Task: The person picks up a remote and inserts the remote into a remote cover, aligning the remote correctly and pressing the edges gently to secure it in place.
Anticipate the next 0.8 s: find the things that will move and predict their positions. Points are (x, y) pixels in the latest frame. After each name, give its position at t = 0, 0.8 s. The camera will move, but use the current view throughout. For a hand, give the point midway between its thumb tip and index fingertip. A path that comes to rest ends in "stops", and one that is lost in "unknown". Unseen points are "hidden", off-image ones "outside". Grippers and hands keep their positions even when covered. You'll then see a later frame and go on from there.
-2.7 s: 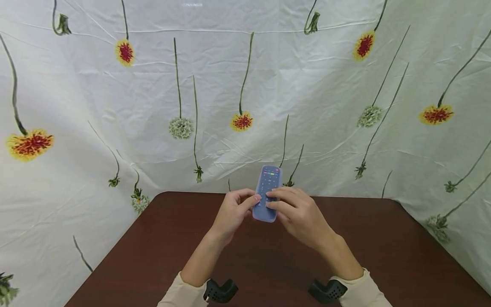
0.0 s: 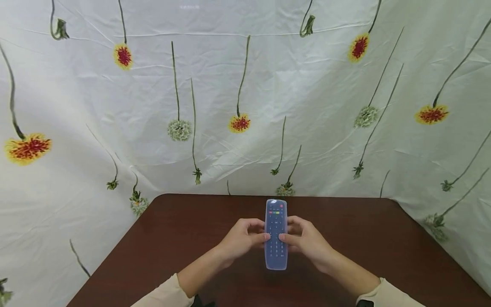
remote in a translucent blue cover: (276, 235) (274, 268)
left hand: (262, 233) (258, 265)
right hand: (268, 228) (268, 261)

